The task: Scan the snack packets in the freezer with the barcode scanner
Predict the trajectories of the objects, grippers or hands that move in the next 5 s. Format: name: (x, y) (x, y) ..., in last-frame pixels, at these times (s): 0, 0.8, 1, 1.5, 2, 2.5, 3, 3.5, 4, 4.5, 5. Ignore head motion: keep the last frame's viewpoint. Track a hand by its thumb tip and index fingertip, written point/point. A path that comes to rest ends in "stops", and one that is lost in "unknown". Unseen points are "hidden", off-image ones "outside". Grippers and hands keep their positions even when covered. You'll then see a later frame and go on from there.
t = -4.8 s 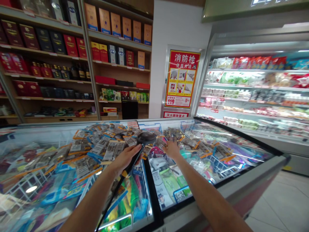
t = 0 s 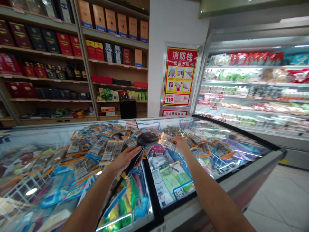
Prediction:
black barcode scanner: (141, 146) (142, 146) (141, 145) (141, 145) (141, 145) (141, 146) (139, 144) (136, 144) (130, 142) (126, 140) (126, 141)
left hand: (143, 147)/(142, 158) (143, 146)/(144, 154) (143, 144)/(144, 154) (143, 144)/(145, 152) (142, 143)/(144, 153) (142, 144)/(143, 155) (141, 144)/(143, 154) (137, 142)/(139, 151) (132, 141)/(133, 151) (130, 139)/(130, 148) (129, 138)/(131, 148)
right hand: (174, 139)/(172, 140) (174, 137)/(172, 137) (176, 136)/(173, 135) (174, 136)/(172, 134) (175, 135)/(173, 133) (175, 135)/(173, 133) (176, 136)/(174, 133) (182, 143)/(183, 138) (168, 138)/(169, 135) (149, 138)/(151, 141) (148, 138)/(152, 133)

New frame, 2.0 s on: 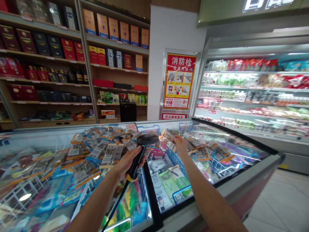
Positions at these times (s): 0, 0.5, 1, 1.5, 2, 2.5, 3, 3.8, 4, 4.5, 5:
black barcode scanner: (141, 148) (141, 149) (140, 148) (136, 147) (130, 146) (127, 143) (127, 144) (138, 148) (140, 149) (143, 150) (146, 153)
blue-edged snack packet: hidden hidden hidden hidden (142, 140) (142, 140) (140, 140) (168, 140) (168, 140) (170, 139) (191, 143)
left hand: (142, 147)/(144, 157) (142, 148)/(143, 158) (141, 147)/(143, 157) (137, 145)/(139, 155) (132, 144)/(133, 154) (130, 142)/(131, 151) (130, 142)/(131, 151) (141, 147)/(141, 158) (143, 147)/(143, 159) (146, 149)/(146, 159) (147, 152)/(148, 165)
right hand: (175, 139)/(172, 136) (174, 139)/(172, 137) (175, 139)/(173, 137) (182, 146)/(182, 142) (167, 141)/(169, 138) (149, 142)/(150, 145) (148, 141)/(152, 137) (173, 143)/(174, 141) (173, 143)/(175, 141) (175, 141)/(174, 140) (200, 142)/(198, 138)

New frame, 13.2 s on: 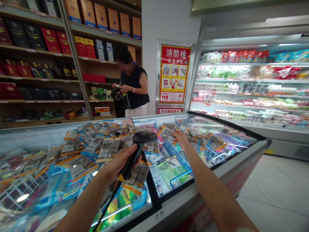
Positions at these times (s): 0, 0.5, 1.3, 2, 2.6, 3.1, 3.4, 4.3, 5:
black barcode scanner: (138, 147) (135, 145) (131, 146) (135, 147) (132, 144) (124, 143) (126, 144) (135, 146) (138, 149)
orange-edged snack packet: (168, 135) (187, 133) hidden hidden hidden hidden hidden hidden hidden
blue-edged snack packet: (152, 147) (152, 147) (159, 140) (164, 135) (188, 130) hidden hidden hidden hidden
orange-edged snack packet: (138, 176) (138, 176) (138, 176) (138, 176) (138, 176) (138, 176) (142, 169) (168, 132) (168, 133)
left hand: (138, 146)/(140, 154) (135, 143)/(137, 152) (133, 143)/(135, 151) (135, 145)/(139, 153) (131, 142)/(135, 151) (124, 140)/(129, 148) (128, 141)/(130, 150) (135, 145)/(138, 154) (138, 147)/(141, 156)
right hand: (173, 133)/(172, 133) (190, 129)/(192, 125) unknown

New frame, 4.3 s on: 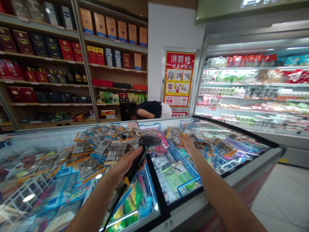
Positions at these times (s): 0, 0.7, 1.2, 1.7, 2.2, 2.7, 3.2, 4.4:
black barcode scanner: (143, 150) (146, 152) (136, 149) (132, 148) (133, 148) (138, 149) (139, 151) (122, 147)
orange-edged snack packet: (174, 136) (174, 137) (186, 132) hidden hidden hidden hidden hidden
blue-edged snack packet: hidden hidden (150, 146) (150, 146) (157, 141) (165, 139) (169, 137) hidden
left hand: (143, 148)/(146, 158) (146, 150)/(149, 160) (137, 145)/(138, 156) (132, 145)/(133, 155) (134, 146)/(134, 158) (140, 148)/(139, 159) (140, 149)/(140, 160) (122, 144)/(125, 152)
right hand: (179, 137)/(179, 138) (179, 138)/(178, 138) (182, 136)/(186, 130) (157, 143)/(160, 147) (158, 145)/(159, 140) (168, 144)/(167, 138) (171, 140)/(171, 135) (138, 147)/(143, 148)

